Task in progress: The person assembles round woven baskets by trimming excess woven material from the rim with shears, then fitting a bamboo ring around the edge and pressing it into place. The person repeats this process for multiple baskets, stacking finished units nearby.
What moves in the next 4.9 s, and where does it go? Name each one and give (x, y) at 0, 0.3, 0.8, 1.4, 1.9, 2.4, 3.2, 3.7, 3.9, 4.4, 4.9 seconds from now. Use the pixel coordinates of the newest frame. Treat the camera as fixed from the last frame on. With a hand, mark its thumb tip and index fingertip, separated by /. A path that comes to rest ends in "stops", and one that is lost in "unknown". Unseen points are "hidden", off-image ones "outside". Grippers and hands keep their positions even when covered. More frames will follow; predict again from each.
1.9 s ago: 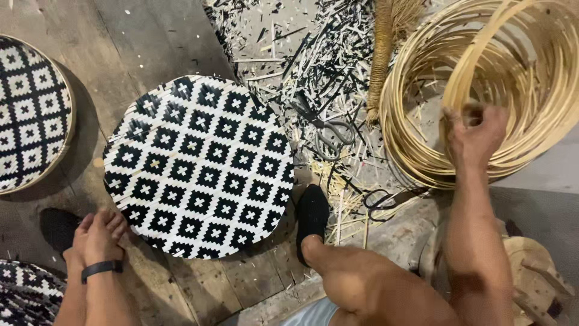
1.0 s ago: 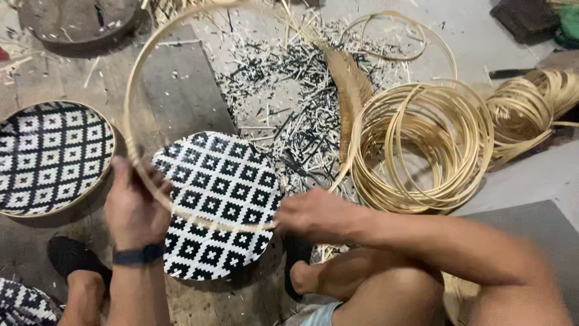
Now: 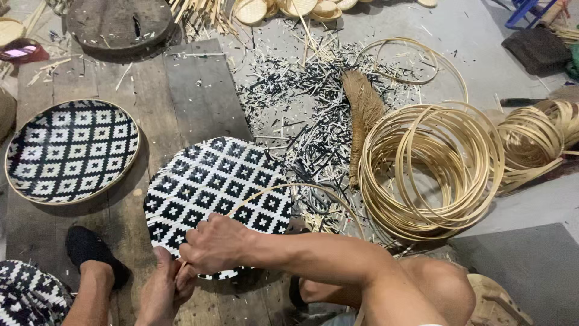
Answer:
bamboo ring: (271, 258) (273, 255) (257, 261) (216, 154) (235, 210) (287, 247) (275, 254) (281, 246) (283, 244) (210, 147) (211, 165)
left hand: (157, 249)/(179, 281) (149, 242)/(176, 275) (151, 230)/(163, 249) (110, 205)/(128, 203) (122, 192)/(145, 195) (196, 203)/(227, 222) (172, 202)/(200, 235) (176, 205)/(196, 241) (173, 206)/(201, 239) (92, 200)/(117, 199) (110, 194)/(138, 186)
right hand: (184, 265)/(211, 252) (180, 273)/(207, 248) (197, 198)/(234, 196) (308, 120)/(291, 122) (292, 125)/(282, 134) (222, 211)/(246, 187) (208, 228)/(227, 206) (206, 238)/(223, 212) (203, 235)/(220, 212) (309, 128)/(296, 135) (246, 212)/(245, 214)

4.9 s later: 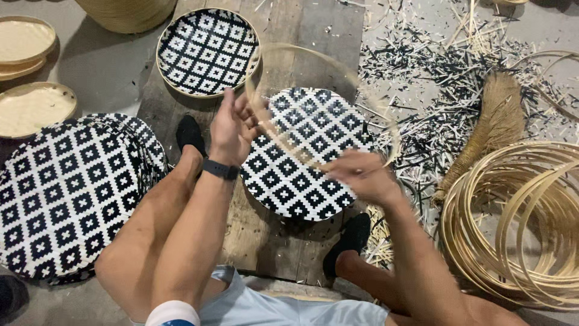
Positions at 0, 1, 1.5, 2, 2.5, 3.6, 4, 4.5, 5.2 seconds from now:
bamboo ring: (321, 113) (317, 168) (323, 164) (329, 126) (323, 154) (300, 146) (301, 148) stops
left hand: (225, 101)/(247, 103) (228, 130)/(229, 144) (243, 117)/(243, 135) (231, 126)/(247, 135) (230, 132)/(232, 148) (243, 149)/(239, 148) (241, 151)/(237, 150) (242, 157)/(235, 154) (242, 155)/(229, 151)
right hand: (335, 175)/(332, 176) (401, 129)/(401, 149) (406, 137)/(400, 151) (418, 135)/(406, 147) (402, 131)/(400, 146) (353, 163)/(357, 161) (352, 162)/(357, 161) (353, 168)/(358, 166) (353, 168)/(361, 168)

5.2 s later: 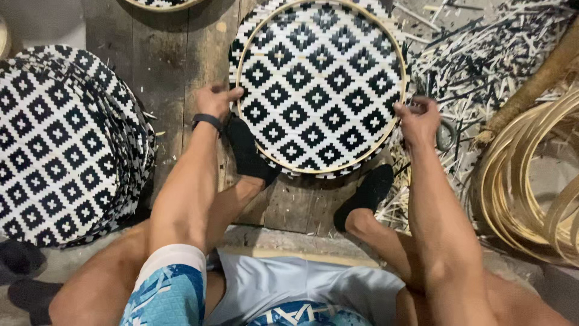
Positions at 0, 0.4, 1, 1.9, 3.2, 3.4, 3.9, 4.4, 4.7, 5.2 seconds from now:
bamboo ring: (320, 86) (320, 82) (320, 82) (323, 78) (320, 86) (318, 91) (317, 89) (312, 97) (316, 92) (319, 97)
black-and-white woven mat: (319, 86) (319, 86) (319, 86) (323, 78) (319, 87) (316, 92) (316, 90) (312, 91) (315, 90) (320, 98)
left hand: (240, 91)/(223, 85) (241, 84)/(237, 83) (238, 81)/(235, 82) (289, 148)/(303, 103) outside/(321, 7) (326, 2)/(318, 13) outside/(310, 10) (325, 8)/(306, 9) (269, 11)/outside (244, 49)/(244, 72)
right hand: (396, 106)/(406, 104) (393, 98)/(399, 96) (394, 96)/(397, 96) (323, 157)/(307, 121) (373, 10)/(372, 23) (382, 34)/(375, 54) (394, 47)/(383, 68) outside outside/(300, 16) (280, 16)/(312, 23)

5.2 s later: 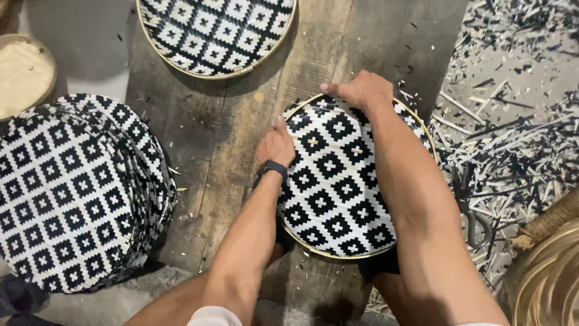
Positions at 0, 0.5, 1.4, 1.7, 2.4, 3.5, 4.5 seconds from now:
bamboo ring: (353, 175) (355, 170) (358, 170) (358, 173) (356, 166) (347, 165) (356, 209)
black-and-white woven mat: (353, 175) (356, 170) (358, 170) (358, 173) (356, 165) (347, 165) (359, 200)
left hand: (280, 117)/(277, 133) (278, 112)/(276, 130) (274, 141)/(274, 162) (277, 138)/(275, 155) (286, 130)/(260, 137) (267, 134)/(265, 144) (267, 153)/(278, 154)
right hand: (323, 90)/(355, 95) (292, 101)/(325, 104) (278, 123)/(310, 110) (288, 114)/(305, 97) (397, 241)/(382, 224) (461, 199)/(458, 201) (486, 201)/(459, 191)

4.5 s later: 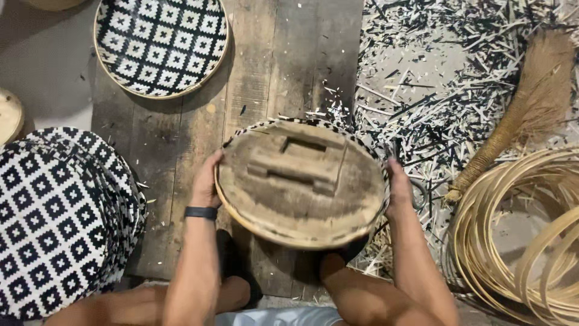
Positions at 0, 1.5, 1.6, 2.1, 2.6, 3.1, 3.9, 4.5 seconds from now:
bamboo ring: (300, 188) (291, 172) (289, 173) (285, 180) (284, 178) hidden hidden hidden
black-and-white woven mat: (302, 181) (291, 173) (289, 174) (285, 182) (284, 180) (285, 178) (284, 177) (280, 176)
round wooden mold: (301, 183) (292, 171) (290, 172) (286, 179) (285, 178) (285, 176) stops
metal shears: (398, 158) (398, 158) (398, 158) (389, 173) (357, 162) (353, 168) (362, 163) (355, 176)
left hand: (217, 154)/(228, 155) (283, 186)/(249, 160) (277, 185)/(249, 154) (274, 175)/(289, 140) (272, 171)/(290, 139) (277, 173)/(254, 149) (268, 181)/(251, 159) (265, 180)/(248, 158)
right hand: (397, 157)/(379, 157) (370, 171)/(383, 164) (382, 185)/(402, 178) (376, 191)/(385, 184) (342, 162)/(354, 175) (357, 180)/(374, 175) (352, 175)/(364, 175) (359, 187)/(369, 187)

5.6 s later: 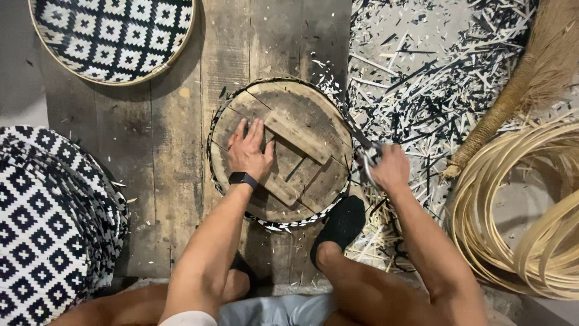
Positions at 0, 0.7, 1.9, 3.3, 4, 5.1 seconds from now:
metal shears: (365, 148) (361, 133) (358, 143) (363, 138) (356, 156) (360, 151)
left hand: (269, 142)/(260, 119) (269, 141)/(264, 115) (263, 166)/(234, 138) (263, 161)/(249, 123) (266, 154)/(267, 119) (267, 153)/(267, 118)
right hand: (363, 158)/(380, 151) (370, 140)/(380, 138) (363, 156)/(375, 150) (365, 142)/(376, 132) (363, 168)/(374, 166) (367, 160)/(375, 164)

